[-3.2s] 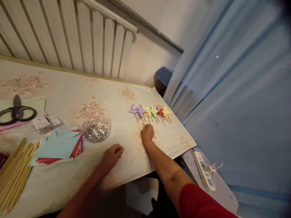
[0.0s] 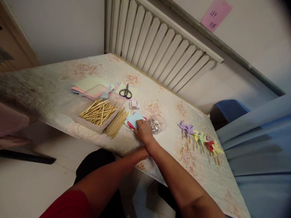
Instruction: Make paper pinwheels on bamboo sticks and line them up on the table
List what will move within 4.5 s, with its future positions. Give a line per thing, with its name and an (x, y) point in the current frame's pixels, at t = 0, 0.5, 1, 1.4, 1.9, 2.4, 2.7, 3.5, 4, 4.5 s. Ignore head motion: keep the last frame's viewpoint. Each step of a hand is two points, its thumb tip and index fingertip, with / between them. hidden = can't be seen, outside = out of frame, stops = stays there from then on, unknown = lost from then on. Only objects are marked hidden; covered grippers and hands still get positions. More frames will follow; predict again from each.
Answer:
light blue paper square: (135, 119) (137, 117) (149, 115) (167, 135) (165, 152) (164, 156) stops
right hand: (135, 129)/(136, 125) (141, 123)/(139, 126) (158, 119)/(153, 121) (174, 138)/(172, 140) (169, 157)/(168, 156) (185, 154)/(183, 151) (171, 138)/(170, 135) (168, 134)/(168, 134) (175, 157)/(173, 148) (165, 165)/(166, 152)

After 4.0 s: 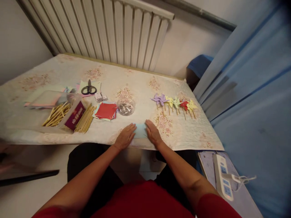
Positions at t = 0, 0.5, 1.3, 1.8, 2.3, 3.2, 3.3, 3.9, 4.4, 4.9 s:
left hand: (135, 133)/(138, 128) (138, 137)/(140, 129) (134, 133)/(136, 126) (134, 135)/(136, 126) (134, 135)/(136, 126) (134, 135)/(136, 127) (133, 135)/(136, 127) (134, 133)/(136, 126) (133, 131)/(135, 125) (143, 129)/(144, 122)
right hand: (147, 128)/(144, 122) (140, 137)/(140, 127) (142, 132)/(142, 125) (143, 134)/(142, 126) (145, 143)/(146, 133) (142, 146)/(142, 135) stops

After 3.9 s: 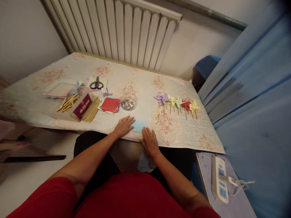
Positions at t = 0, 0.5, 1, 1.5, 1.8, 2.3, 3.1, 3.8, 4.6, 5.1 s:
left hand: (133, 127)/(136, 121) (133, 125)/(135, 120) (143, 124)/(144, 118) (142, 125)/(142, 117) (140, 126)/(140, 118) (136, 127)/(136, 119) stops
right hand: (140, 140)/(142, 130) (141, 139)/(141, 130) (141, 139)/(141, 130) (141, 139)/(142, 130) (141, 139)/(141, 130) (139, 137)/(140, 127) (140, 131)/(142, 121) (137, 138)/(138, 127) (140, 141)/(141, 131) (142, 143)/(142, 133)

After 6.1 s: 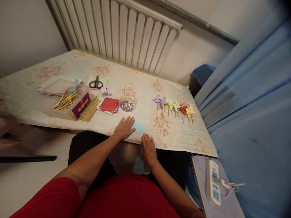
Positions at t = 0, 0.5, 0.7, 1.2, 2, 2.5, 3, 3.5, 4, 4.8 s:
light blue paper square: (138, 128) (138, 128) (138, 128) (138, 128) (138, 128) (137, 127) (141, 116) (138, 116) (137, 113) (137, 113)
left hand: (135, 128)/(136, 121) (131, 123)/(132, 119) (132, 117)/(132, 118) (134, 115)/(134, 117) (136, 123)/(137, 118) (135, 124)/(137, 117) (134, 108)/(136, 112) (136, 114)/(140, 113) (135, 112)/(137, 110) (135, 111)/(137, 111)
right hand: (143, 146)/(141, 137) (149, 129)/(149, 127) (145, 125)/(145, 125) (142, 126)/(143, 127) (142, 123)/(143, 122) (141, 122)/(143, 124) (146, 114)/(149, 117) (142, 111)/(145, 113) (141, 120)/(140, 117) (138, 116)/(137, 118)

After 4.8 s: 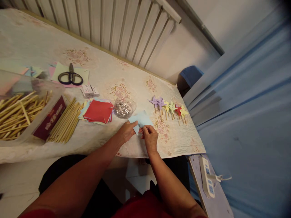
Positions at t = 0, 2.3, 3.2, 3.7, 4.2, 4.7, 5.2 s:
light blue paper square: (140, 122) (144, 131) (142, 124) stops
right hand: (144, 127)/(142, 129) (143, 131)/(143, 128) (143, 124)/(143, 123) (149, 126)/(148, 126) (146, 136)/(143, 130) (143, 129)/(143, 132) (143, 128)/(143, 131)

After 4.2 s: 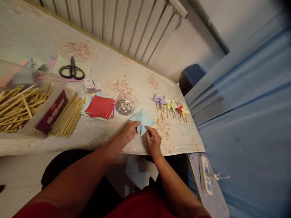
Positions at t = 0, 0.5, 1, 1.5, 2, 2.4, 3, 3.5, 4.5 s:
light blue paper square: (142, 121) (143, 121) (143, 121) (143, 121) (142, 121) (143, 122) (145, 127) (145, 129) (144, 122)
left hand: (143, 122)/(143, 122) (143, 123)/(143, 124) (144, 123)/(143, 125) (144, 124)/(143, 125) (145, 124)/(143, 125) (144, 125)/(143, 125) (144, 131)/(146, 129) (146, 130)/(146, 129) (144, 123)/(144, 123)
right hand: (148, 133)/(145, 127) (145, 126)/(144, 129) (144, 125)/(144, 129) (144, 125)/(144, 129) (144, 125)/(144, 129) (154, 123)/(154, 123) (146, 128)/(146, 127) (146, 130)/(145, 129) (144, 122)/(144, 120)

